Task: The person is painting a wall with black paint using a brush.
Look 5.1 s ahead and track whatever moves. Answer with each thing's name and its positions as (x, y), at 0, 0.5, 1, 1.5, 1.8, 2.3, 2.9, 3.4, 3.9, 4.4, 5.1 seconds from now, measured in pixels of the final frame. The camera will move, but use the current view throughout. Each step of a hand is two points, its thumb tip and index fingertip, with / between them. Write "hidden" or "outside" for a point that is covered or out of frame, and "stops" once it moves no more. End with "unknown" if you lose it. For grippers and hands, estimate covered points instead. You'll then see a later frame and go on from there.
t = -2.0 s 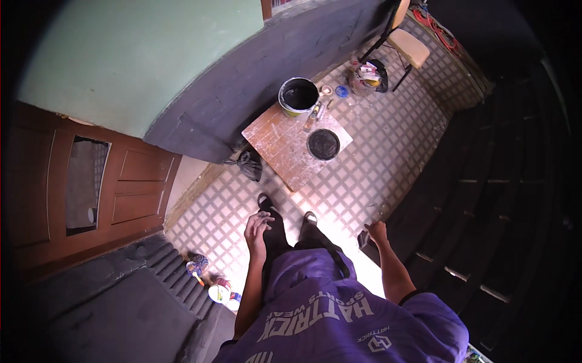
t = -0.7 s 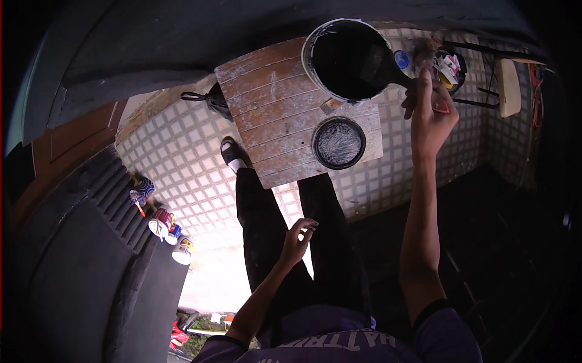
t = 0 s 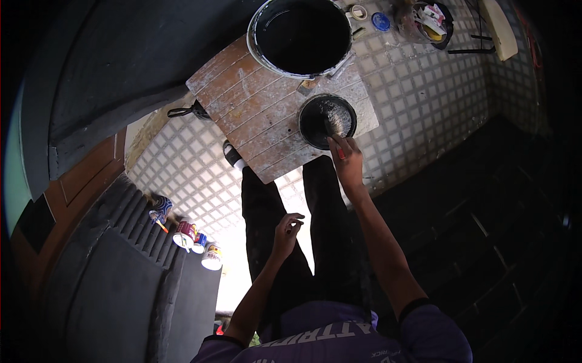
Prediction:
paintbrush with red-tipped handle: (331, 132) (331, 128) (344, 120) (353, 130) (326, 133) (343, 129) (331, 134) (316, 145) (349, 177) (272, 268) (159, 255)
left hand: (298, 224)/(301, 217) (307, 223)/(309, 216) (303, 223)/(305, 216) (301, 210)/(302, 204) (300, 208)/(301, 201) (301, 205)/(302, 198) (297, 208)/(300, 202) (285, 211)/(287, 204) (281, 234)/(282, 228) (253, 280)/(253, 275) (249, 282)/(249, 275)
right hand: (330, 143)/(333, 138) (334, 129)/(336, 132) (339, 122)/(344, 129) (360, 124)/(358, 132) (317, 147)/(326, 143) (345, 121)/(348, 134) (327, 132)/(327, 133) (307, 159)/(309, 148) (374, 190)/(359, 176) (290, 264)/(279, 273) (163, 253)/(164, 254)

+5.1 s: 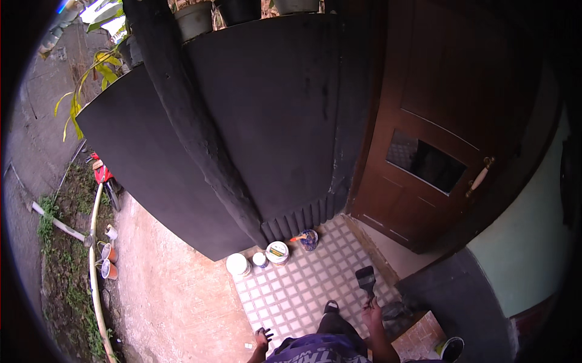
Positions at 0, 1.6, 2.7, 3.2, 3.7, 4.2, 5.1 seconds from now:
paintbrush with red-tipped handle: (368, 289) (345, 30) (289, 33) (315, 21) (313, 22) (254, 40) (292, 39)
left hand: (262, 328)/(262, 327) (204, 165)/(190, 161) (213, 180)/(200, 175) (213, 190)/(204, 178) (217, 196)/(206, 187) (217, 196)/(207, 192) (225, 195)/(214, 191)
right hand: (377, 297)/(370, 294) (345, 30)/(347, 30) (286, 37)/(289, 33) (309, 18)/(314, 22) (318, 17)/(316, 23) (253, 44)/(256, 39) (295, 39)/(296, 38)

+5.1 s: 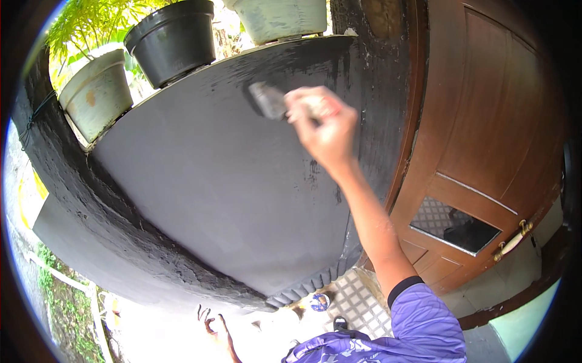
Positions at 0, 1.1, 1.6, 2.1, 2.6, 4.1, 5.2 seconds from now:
paintbrush with red-tipped handle: (287, 105) (355, 62) (103, 188) (246, 87) (173, 124) (380, 52) (297, 145)
left hand: (221, 315)/(206, 310) (207, 315)/(200, 310) (202, 309)/(198, 304) (200, 320)/(196, 315) (197, 324)/(194, 319) (213, 329)/(210, 324) (263, 310)/(253, 298)
right hand: (294, 103)/(296, 101) (355, 54)/(357, 57) (103, 194)/(103, 196) (239, 83)/(241, 84) (178, 111)/(181, 112) (380, 41)/(382, 50) (295, 164)/(304, 151)

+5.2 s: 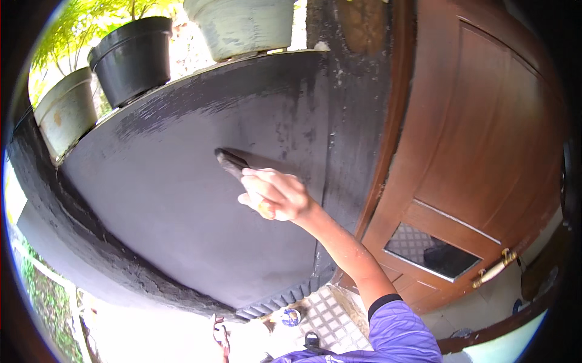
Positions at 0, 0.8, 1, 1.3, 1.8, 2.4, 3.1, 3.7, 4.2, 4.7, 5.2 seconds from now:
paintbrush with red-tipped handle: (244, 174) (122, 206) (127, 205) (251, 143) (92, 225) (288, 104) (321, 181) (230, 264) (174, 252) (182, 280) (170, 265)
left hand: (222, 325)/(214, 313) (213, 328)/(211, 317) (208, 331)/(209, 323) (199, 349)/(199, 342) (184, 349)/(184, 344) (198, 348)/(199, 344) (224, 341)/(223, 332) (233, 348)/(232, 340) (224, 349)/(228, 345) (202, 352)/(204, 349) (199, 357)/(199, 352)
right hand: (241, 194)/(249, 182) (114, 218)/(118, 211) (131, 207)/(129, 205) (250, 137)/(250, 137) (96, 230)/(95, 229) (299, 92)/(304, 94) (329, 198)/(328, 189) (229, 273)/(227, 272) (171, 259)/(173, 266) (183, 281)/(183, 291) (170, 270)/(176, 283)

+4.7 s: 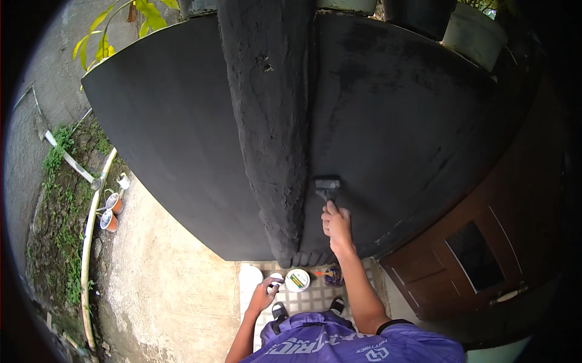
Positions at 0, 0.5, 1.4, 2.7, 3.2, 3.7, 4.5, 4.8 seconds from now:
paintbrush with red-tipped handle: (328, 199) (324, 180) (343, 260) (361, 89) (326, 203) (346, 207) (325, 228) (359, 152)
left hand: (278, 286)/(280, 282) (270, 290)/(273, 285) (307, 257)/(297, 243) (254, 293)/(247, 273) (253, 283)/(253, 266) (260, 247)/(257, 237) (269, 286)/(266, 278) (290, 274)/(288, 265)
right hand: (328, 200)/(324, 211) (323, 185)/(321, 200) (347, 268)/(344, 270) (364, 106)/(370, 89) (326, 213)/(329, 209) (356, 215)/(346, 208) (322, 230)/(322, 240) (355, 163)/(354, 180)

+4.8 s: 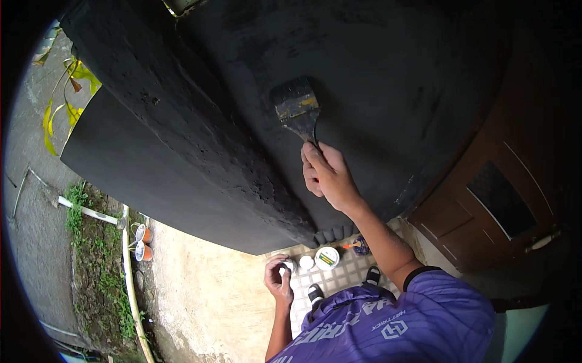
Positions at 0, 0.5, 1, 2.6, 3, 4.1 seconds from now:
paintbrush with red-tipped handle: (306, 132) (339, 240) (332, 204) (252, 67) (324, 216) (323, 148)
left hand: (288, 269)/(283, 261) (316, 279)/(316, 270) (322, 278)/(321, 270) (301, 292)/(305, 286) (303, 288)/(306, 281) (315, 284)/(318, 277)
right hand: (305, 145)/(310, 164) (337, 244)/(339, 254) (331, 216)/(331, 223) (259, 81)/(269, 47) (325, 219)/(330, 208) (330, 160)/(329, 145)

